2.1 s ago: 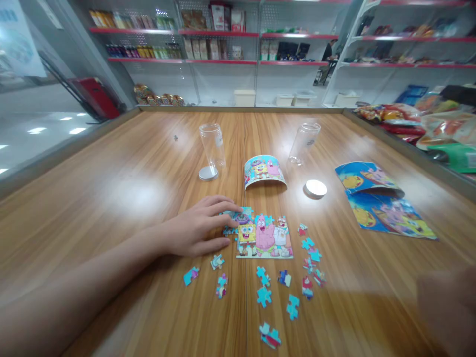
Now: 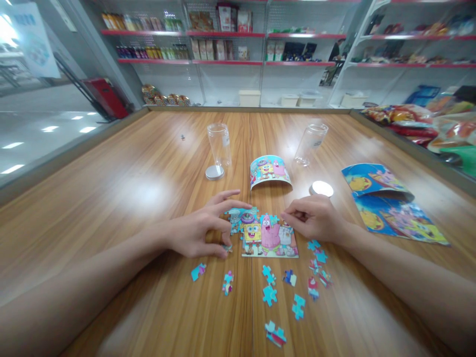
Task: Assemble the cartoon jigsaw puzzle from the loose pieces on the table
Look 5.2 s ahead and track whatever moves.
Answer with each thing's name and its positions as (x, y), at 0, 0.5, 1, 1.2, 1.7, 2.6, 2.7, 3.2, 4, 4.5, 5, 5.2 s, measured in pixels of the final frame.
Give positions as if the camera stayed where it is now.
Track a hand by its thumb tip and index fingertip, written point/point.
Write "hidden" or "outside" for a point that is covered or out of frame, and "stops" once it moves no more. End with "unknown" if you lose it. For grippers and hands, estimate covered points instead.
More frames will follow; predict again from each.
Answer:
pale teal patterned puzzle piece: (228, 248) (226, 256) (225, 261) stops
left hand: (226, 257)/(227, 248) (222, 265)/(224, 255) (227, 249)/(243, 239) (229, 251)/(250, 238) (225, 245)/(247, 236) stops
right hand: (285, 215)/(291, 220) (284, 217)/(292, 221) (288, 222)/(302, 228) (288, 210)/(300, 219) (296, 208)/(299, 208) (309, 241)/(317, 219) (308, 241)/(317, 219) (308, 241)/(318, 218) (311, 232)/(318, 218) (309, 236)/(318, 218) (311, 245)/(318, 222) (311, 245)/(317, 222)

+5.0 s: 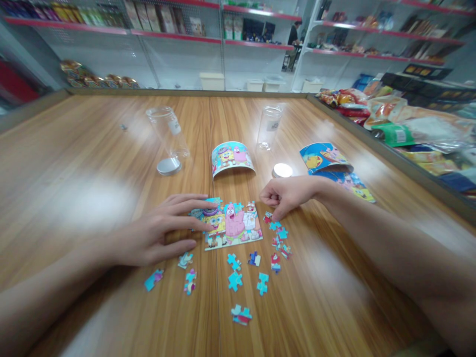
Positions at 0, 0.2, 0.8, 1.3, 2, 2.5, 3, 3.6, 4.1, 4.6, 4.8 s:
right hand: (275, 225)/(279, 202) (275, 225)/(279, 202) (272, 226)/(279, 202) (272, 225)/(280, 202) (272, 223)/(281, 201) (272, 224)/(280, 201) (271, 225)/(279, 201) (270, 217)/(279, 199) (268, 218)/(279, 198) (275, 229)/(279, 203) (282, 223)/(283, 208)

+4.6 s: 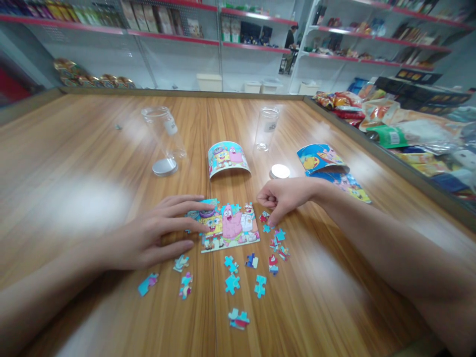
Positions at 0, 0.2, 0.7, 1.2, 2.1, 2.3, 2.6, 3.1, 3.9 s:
small turquoise puzzle piece: (268, 228) (272, 223) (276, 218) (275, 217) (243, 203) (243, 207) (243, 207) (240, 207) (260, 196)
right hand: (272, 229)/(277, 204) (279, 224)/(281, 208) (284, 222)/(288, 217) (278, 226)/(283, 216) (244, 199)/(248, 201) (243, 203)/(248, 203) (243, 202)/(248, 204) (243, 204)/(243, 203) (259, 197)/(265, 197)

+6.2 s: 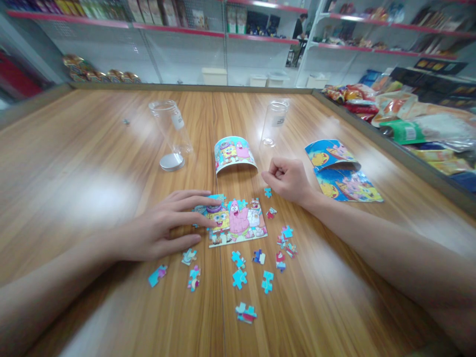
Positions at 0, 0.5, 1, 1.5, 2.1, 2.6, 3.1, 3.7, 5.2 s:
pale teal patterned puzzle piece: (189, 256) (189, 256) (189, 256) (192, 252) (196, 241) (192, 254) hidden hidden hidden
long turquoise puzzle piece: (238, 259) (238, 259) (238, 259) (238, 259) (238, 259) (238, 259) (241, 260) (228, 261) (230, 257)
left hand: (196, 238)/(216, 226) (194, 236)/(215, 225) (189, 237)/(193, 237) (190, 258)/(193, 246) (194, 248)/(201, 237) (188, 259)/(194, 248) (213, 282)/(238, 256) (207, 260)/(222, 259) (207, 263)/(224, 259)
right hand: (266, 175)/(277, 180) (266, 177)/(276, 182) (266, 177)/(278, 183) (266, 177)/(278, 184) (266, 176)/(278, 183) (265, 178)/(276, 184) (262, 180)/(275, 185) (263, 181)/(274, 186) (283, 191)/(296, 197)

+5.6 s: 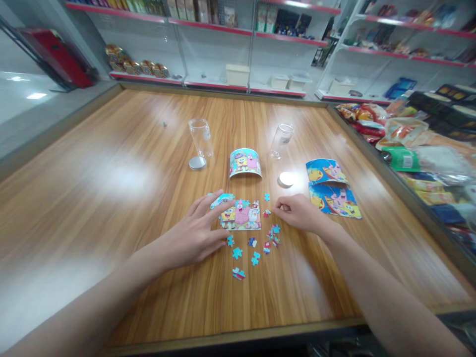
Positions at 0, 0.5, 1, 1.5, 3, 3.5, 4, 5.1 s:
long turquoise puzzle piece: (231, 241) (231, 240) (230, 243) (211, 219) (213, 222) (214, 225) (218, 220) (219, 219)
left hand: (221, 239)/(228, 236) (231, 243)/(227, 235) (233, 247)/(229, 239) (204, 220)/(208, 220) (209, 225)/(206, 226) (210, 226)/(214, 221) (218, 224)/(215, 217) (212, 225)/(217, 222)
right hand: (275, 210)/(281, 214) (278, 216)/(282, 221) (267, 230)/(270, 236) (264, 227)/(266, 232) (262, 227)/(264, 233) (263, 227)/(264, 231) (263, 226)/(266, 231) (263, 229)/(256, 223)

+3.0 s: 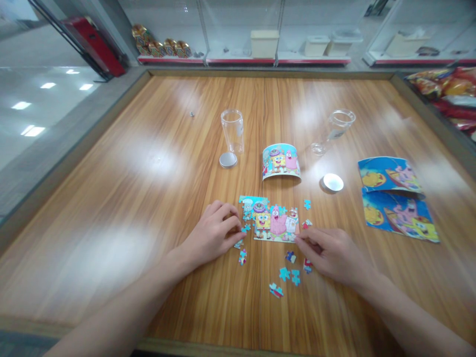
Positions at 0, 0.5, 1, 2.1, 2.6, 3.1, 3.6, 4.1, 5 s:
left hand: (243, 232)/(239, 231) (243, 232)/(247, 226) (251, 230)/(247, 222) (245, 232)/(250, 228) (243, 235)/(252, 231) (244, 236)/(255, 231) (244, 236)/(257, 227) (241, 231)/(252, 219) (237, 227)/(250, 220)
right hand: (302, 241)/(303, 246) (303, 241)/(304, 245) (304, 240)/(305, 245) (302, 242)/(293, 233) stops

